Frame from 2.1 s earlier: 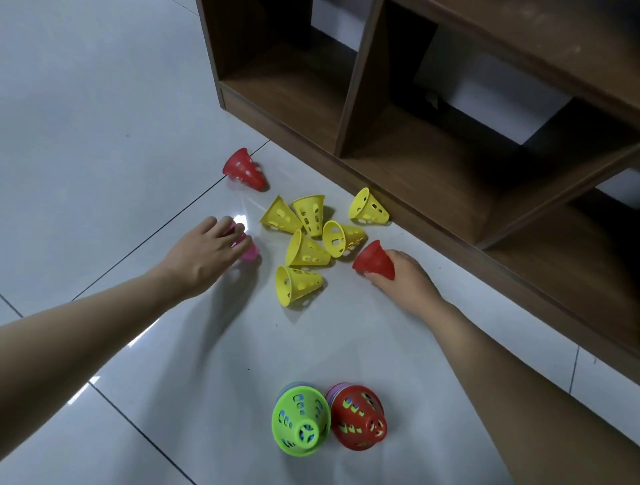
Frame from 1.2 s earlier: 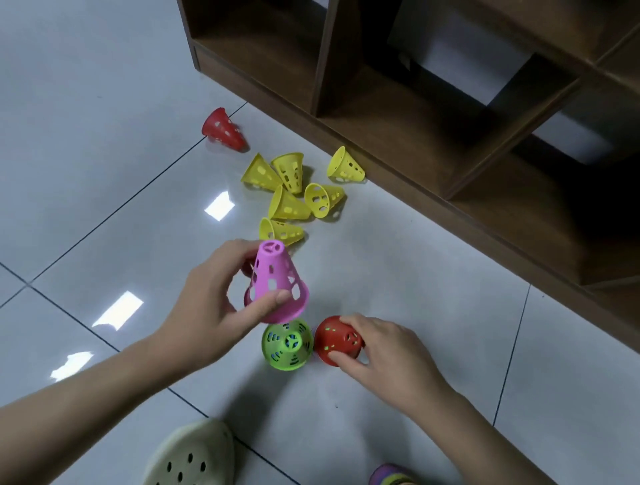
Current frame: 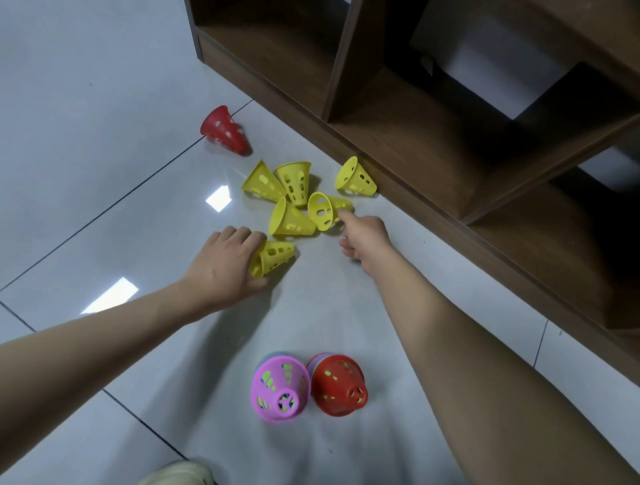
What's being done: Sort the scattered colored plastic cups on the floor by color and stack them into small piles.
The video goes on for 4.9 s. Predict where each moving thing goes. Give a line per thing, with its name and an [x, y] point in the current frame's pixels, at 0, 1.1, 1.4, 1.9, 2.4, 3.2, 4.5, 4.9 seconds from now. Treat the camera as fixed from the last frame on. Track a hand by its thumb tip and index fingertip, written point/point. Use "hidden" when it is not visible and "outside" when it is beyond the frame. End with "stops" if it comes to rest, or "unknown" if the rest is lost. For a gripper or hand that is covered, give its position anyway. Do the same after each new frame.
yellow plastic cup: [272, 257] [284, 359] [283, 391] stops
yellow plastic cup: [327, 210] [384, 295] [369, 366] [340, 385] stops
yellow plastic cup: [290, 220] [290, 220] [290, 220] [290, 220] [290, 220] [268, 254] [268, 260] [266, 267]
yellow plastic cup: [355, 178] [355, 178] [355, 178] [355, 178] [355, 178] [346, 192] [363, 274] [386, 331]
left hand: [271, 280]/[260, 245] [290, 414]/[287, 364] [268, 429]/[292, 369] [251, 283]/[266, 227] [248, 249]/[291, 209] [269, 271]/[268, 245] [272, 276]/[267, 248] [271, 282]/[256, 255]
right hand: [340, 210]/[342, 229] [401, 274]/[385, 278] [356, 386]/[374, 360] [346, 398]/[360, 342] [359, 208]/[369, 182] [342, 208]/[353, 185] [352, 283]/[365, 263] [385, 323]/[399, 337]

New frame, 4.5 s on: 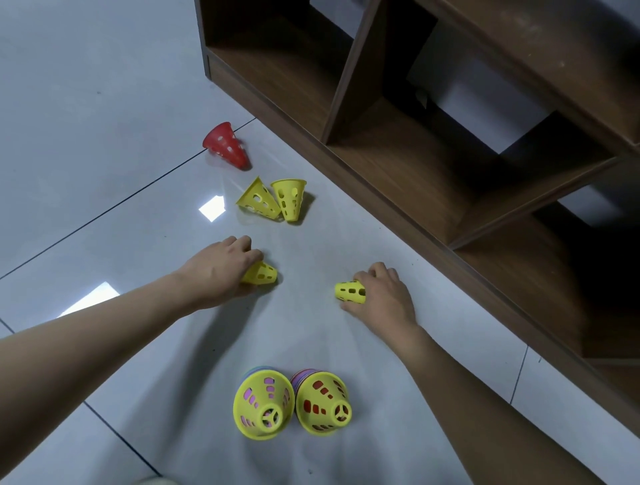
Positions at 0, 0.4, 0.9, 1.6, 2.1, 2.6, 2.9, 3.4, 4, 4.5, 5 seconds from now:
yellow plastic cup: [259, 273] [257, 280] [225, 255] [267, 401] [268, 411] [268, 411] [268, 411] [268, 411] [268, 411] hidden hidden
yellow plastic cup: [351, 292] [371, 349] [322, 406] [322, 406] [322, 405] [322, 405] [322, 405] [322, 405] [322, 405] hidden hidden
yellow plastic cup: [258, 199] [258, 199] [258, 199] [258, 199] [258, 199] [239, 220] [232, 228] [240, 264] [263, 397] [268, 404] [265, 413]
yellow plastic cup: [290, 198] [290, 198] [290, 198] [290, 198] [290, 198] [290, 198] [269, 206] [316, 256] [373, 399] [333, 410] [325, 406]
left hand: [262, 289]/[259, 261] [261, 295]/[248, 267] [235, 266]/[221, 249] [255, 441]/[264, 384] [247, 232]/[264, 186] [248, 231]/[233, 210] [241, 240]/[229, 218] [247, 279]/[244, 256] [266, 415]/[281, 363] [273, 430]/[283, 376] [226, 242]/[232, 210]
right hand: [341, 300]/[354, 281] [370, 340]/[382, 355] [312, 430]/[326, 392] [309, 434]/[324, 393] [307, 253]/[314, 249] [297, 218]/[305, 197] [258, 214]/[264, 195] [304, 261]/[327, 235] [355, 438]/[372, 388] [330, 446]/[335, 399] outside/[317, 376]

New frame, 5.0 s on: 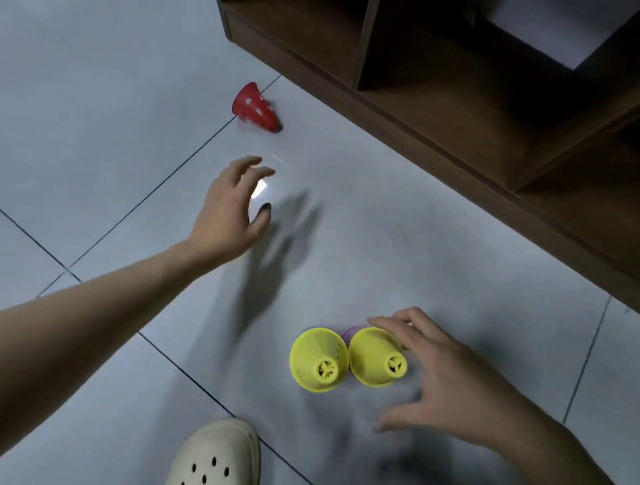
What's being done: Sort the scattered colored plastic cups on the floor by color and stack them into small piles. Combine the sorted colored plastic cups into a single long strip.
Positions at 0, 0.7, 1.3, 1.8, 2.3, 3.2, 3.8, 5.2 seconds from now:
red plastic cup: [255, 108] [261, 118] [236, 139] [222, 194] [317, 358] [322, 365] [322, 365] hidden
yellow plastic cup: [378, 356] [378, 356] [378, 356] [378, 356] [378, 356] [395, 366] [475, 341] [338, 384]
stack of cups with purple and red rims: [372, 353] [372, 353] [372, 353] [372, 353] [372, 353] [376, 355] [424, 314] [324, 372]
left hand: [266, 206]/[268, 173] [239, 116]/[257, 99] [233, 148]/[221, 122] [239, 211]/[214, 189] [330, 396]/[318, 337] [365, 281]/[363, 303] [382, 279]/[387, 295] [225, 385]/[261, 343]
right hand: [375, 439]/[368, 329] [397, 281]/[389, 256] [423, 333]/[413, 302] [404, 400]/[397, 352] [396, 431]/[402, 366] [388, 387]/[390, 346] [468, 372]/[483, 328] [293, 428]/[340, 389]

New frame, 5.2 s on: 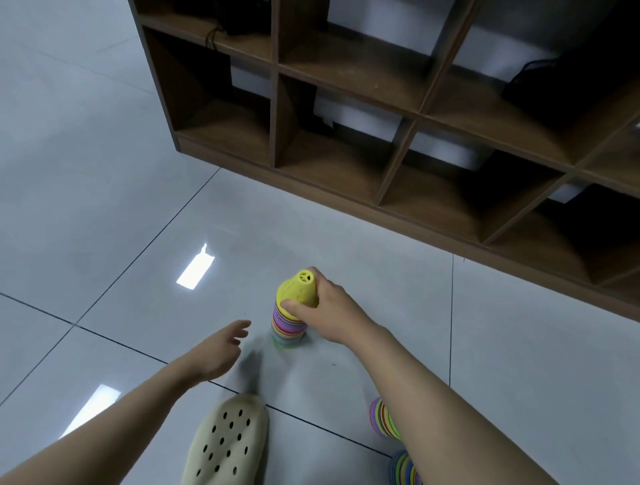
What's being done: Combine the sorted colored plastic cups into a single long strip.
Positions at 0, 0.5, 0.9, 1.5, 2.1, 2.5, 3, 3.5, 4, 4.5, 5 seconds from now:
yellow plastic cup: [298, 291] [304, 293] [339, 298] [540, 163] outside outside [589, 363] [531, 385] [532, 390] stops
stack of cups with teal rims: [287, 336] [286, 335] [291, 328] [412, 272] [600, 396] [505, 417] [489, 446] [463, 455] [460, 450] stops
stack of cups with purple and red rims: [292, 309] [295, 312] [318, 310] [474, 220] outside [574, 380] [537, 414] [494, 426] [498, 430] stops
yellow-topped stack with blue stripes: [404, 470] [404, 470] [404, 470] [404, 470] [404, 470] [404, 470] [404, 470] [404, 470] [416, 462] [432, 453] [458, 459]
left hand: [229, 353]/[247, 325] [278, 357]/[287, 334] [297, 350]/[296, 316] [408, 310]/[406, 262] [582, 446]/[570, 360] [494, 456]/[484, 383] [468, 466]/[466, 403] [432, 457]/[425, 398] [369, 469]/[372, 443] outside outside
right hand: [281, 302]/[299, 288] [288, 303]/[300, 281] [321, 305]/[331, 283] [547, 169]/[547, 151] outside outside [598, 415]/[592, 344] [538, 455]/[541, 378] outside/[464, 465] [475, 475]/[474, 461] [524, 476]/[518, 471]

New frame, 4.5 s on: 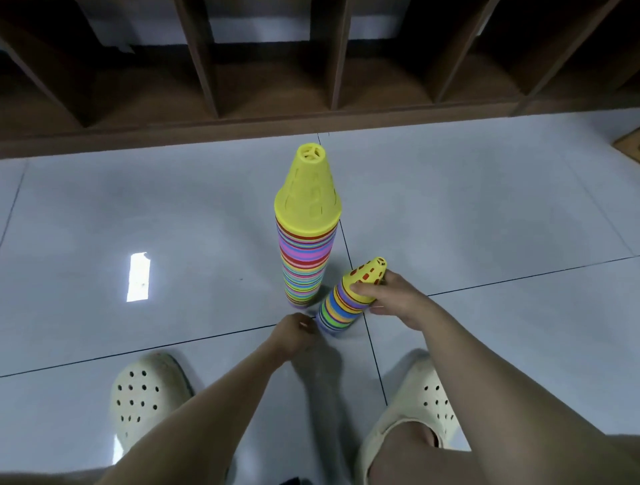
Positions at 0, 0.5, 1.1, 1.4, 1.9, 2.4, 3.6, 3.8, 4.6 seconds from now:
stack of cups with purple and red rims: [306, 241] [306, 241] [306, 241] [306, 241] [306, 241] [306, 241] [306, 250] [310, 245] [328, 244]
yellow-topped stack with blue stripes: [351, 296] [374, 289] [490, 166] outside outside [327, 105] [322, 146] [338, 146] [391, 149]
left hand: [316, 341]/[317, 336] [353, 332]/[348, 324] [473, 259]/[466, 251] [509, 69]/outside [332, 158]/[299, 126] [326, 214]/[289, 182] [254, 319]/[246, 295] [285, 332]/[275, 308] [317, 310]/[295, 280]
right hand: [352, 288]/[354, 280] [384, 268]/[387, 269] [624, 79]/[617, 92] unknown

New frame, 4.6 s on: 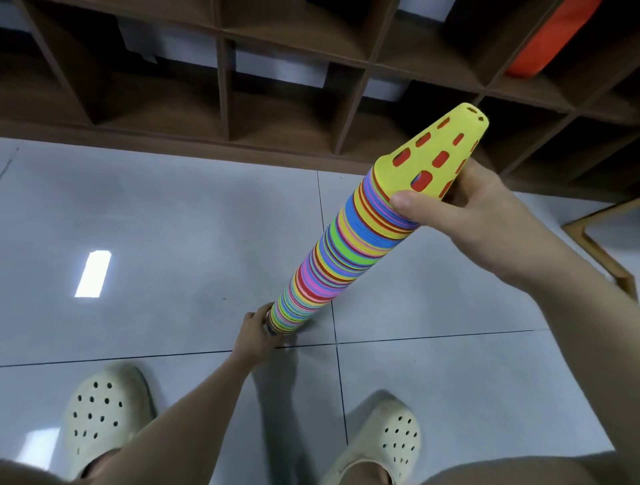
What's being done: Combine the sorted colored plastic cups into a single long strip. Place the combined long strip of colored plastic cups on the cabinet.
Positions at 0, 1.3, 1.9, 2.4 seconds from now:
stack of cups with teal rims: [296, 302] [323, 278] [370, 208] [408, 122]
stack of cups with purple and red rims: [316, 280] [354, 253] [433, 181] [511, 104]
yellow-topped stack with green stripes: [281, 321] [296, 302] [299, 237] [281, 135]
yellow-topped stack with blue stripes: [385, 205] [448, 176] outside outside
left hand: [296, 342]/[278, 308] [303, 322]/[287, 301] [298, 268]/[290, 230] [263, 169]/[249, 94]
right hand: [400, 198]/[399, 166] [464, 148]/[459, 140] outside outside

